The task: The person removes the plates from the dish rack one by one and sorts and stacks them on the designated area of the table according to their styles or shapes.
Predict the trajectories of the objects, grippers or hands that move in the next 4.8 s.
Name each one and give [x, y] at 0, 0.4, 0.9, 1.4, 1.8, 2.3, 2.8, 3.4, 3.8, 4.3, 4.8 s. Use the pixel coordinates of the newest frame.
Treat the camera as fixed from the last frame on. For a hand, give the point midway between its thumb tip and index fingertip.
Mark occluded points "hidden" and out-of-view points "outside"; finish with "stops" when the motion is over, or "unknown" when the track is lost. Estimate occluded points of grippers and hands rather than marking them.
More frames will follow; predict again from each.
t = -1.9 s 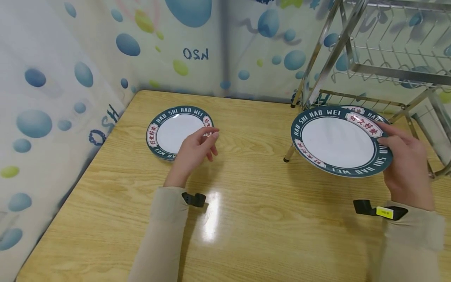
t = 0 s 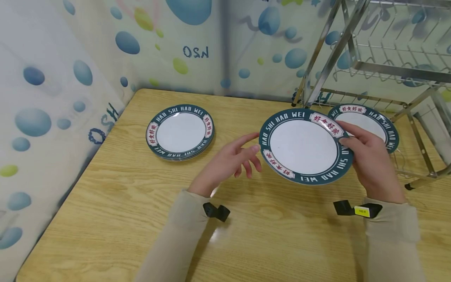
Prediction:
white plate with teal lettered rim: [307, 146] [301, 148] [297, 149] [291, 148] [290, 148] [289, 146] [287, 145] [281, 142] [278, 142] [277, 142] [272, 140]
left hand: [256, 140] [259, 142] [263, 147] [259, 145] [258, 145] [256, 143] [253, 142] [248, 141] [246, 141] [244, 141] [241, 140]
right hand: [338, 127] [332, 128] [327, 130] [323, 130] [321, 131] [327, 131] [332, 133] [344, 129] [348, 129] [343, 131] [352, 132]

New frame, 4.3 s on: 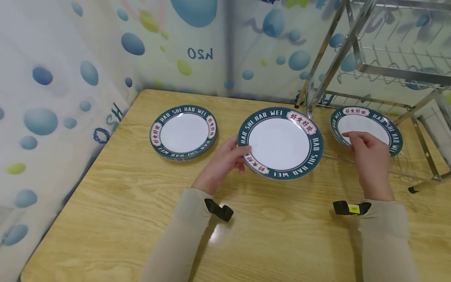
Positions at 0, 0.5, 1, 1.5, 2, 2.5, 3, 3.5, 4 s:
white plate with teal lettered rim: [280, 143] [275, 141] [270, 137] [266, 136] [262, 140] [257, 140] [256, 143] [255, 145] [254, 146]
left hand: [248, 142] [244, 141] [239, 141] [236, 141] [234, 144] [232, 144] [231, 146] stops
right hand: [347, 133] [355, 134] [368, 135] [378, 137] [375, 141] [389, 146] [392, 148] [397, 151] [401, 151]

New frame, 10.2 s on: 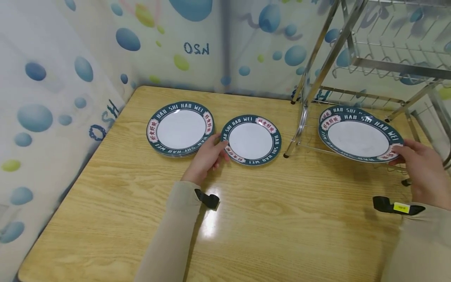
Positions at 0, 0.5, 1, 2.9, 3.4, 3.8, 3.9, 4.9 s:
white plate with teal lettered rim: hidden hidden [362, 135] hidden [343, 143] [334, 144] [332, 145] [322, 143]
left hand: [220, 137] [218, 133] [223, 133] [244, 135] [252, 141] [258, 142] [259, 142] [266, 141]

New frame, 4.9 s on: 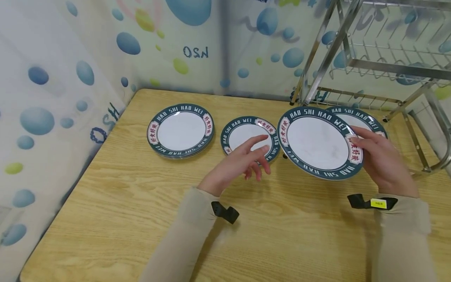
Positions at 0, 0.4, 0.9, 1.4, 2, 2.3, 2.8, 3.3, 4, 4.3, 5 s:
white plate with teal lettered rim: [321, 143] [315, 145] [309, 147] [306, 150] [303, 150] [302, 150] [300, 149] [295, 148] [289, 148] [286, 149] [278, 147]
left hand: [265, 141] [269, 145] [271, 147] [274, 150] [273, 151] [273, 152] [270, 152] [264, 149] [257, 149] [253, 150] [246, 147]
right hand: [346, 132] [341, 132] [336, 132] [331, 135] [328, 135] [328, 134] [327, 136] [335, 132] [344, 129] [348, 127] [354, 129]

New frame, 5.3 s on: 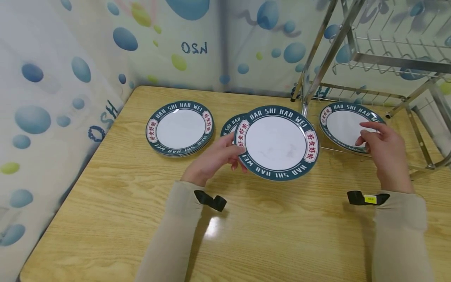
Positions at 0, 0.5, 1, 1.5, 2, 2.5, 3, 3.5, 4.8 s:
white plate with teal lettered rim: [276, 143] [269, 139] [265, 135] [261, 132] [256, 132] [252, 132] [251, 134] [251, 136] [251, 139]
left hand: [243, 144] [237, 143] [234, 140] [231, 137] [228, 137] [227, 138] [227, 140] [228, 142] [230, 146]
right hand: [359, 127] [363, 127] [366, 129] [370, 131] [375, 134] [377, 138] [380, 141] [378, 142] [383, 140]

